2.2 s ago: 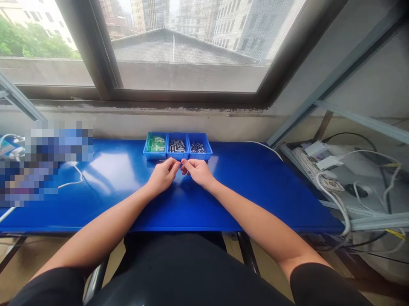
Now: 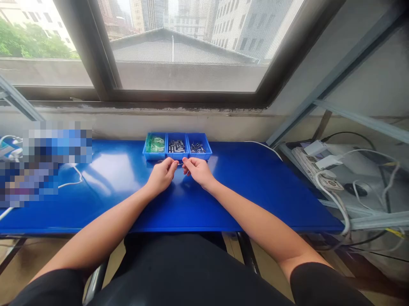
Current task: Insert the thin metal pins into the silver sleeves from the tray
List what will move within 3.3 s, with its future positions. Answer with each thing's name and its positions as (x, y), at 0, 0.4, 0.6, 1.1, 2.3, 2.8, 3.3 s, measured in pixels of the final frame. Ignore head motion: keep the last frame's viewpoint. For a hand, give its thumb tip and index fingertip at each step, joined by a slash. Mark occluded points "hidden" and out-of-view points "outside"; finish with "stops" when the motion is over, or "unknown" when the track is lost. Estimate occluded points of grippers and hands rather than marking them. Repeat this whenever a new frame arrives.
silver metal sleeve: (178, 162) (177, 162) (177, 164) hidden (174, 167) stops
left hand: (178, 163)/(175, 170) (176, 161)/(174, 168) (176, 161)/(174, 168) (176, 162)/(174, 168) (173, 171)/(177, 165) stops
right hand: (183, 158)/(184, 168) (185, 156)/(185, 162) (186, 155)/(186, 162) (185, 156)/(185, 162) (187, 157)/(187, 158) (185, 159)/(186, 160) (184, 160)/(184, 161)

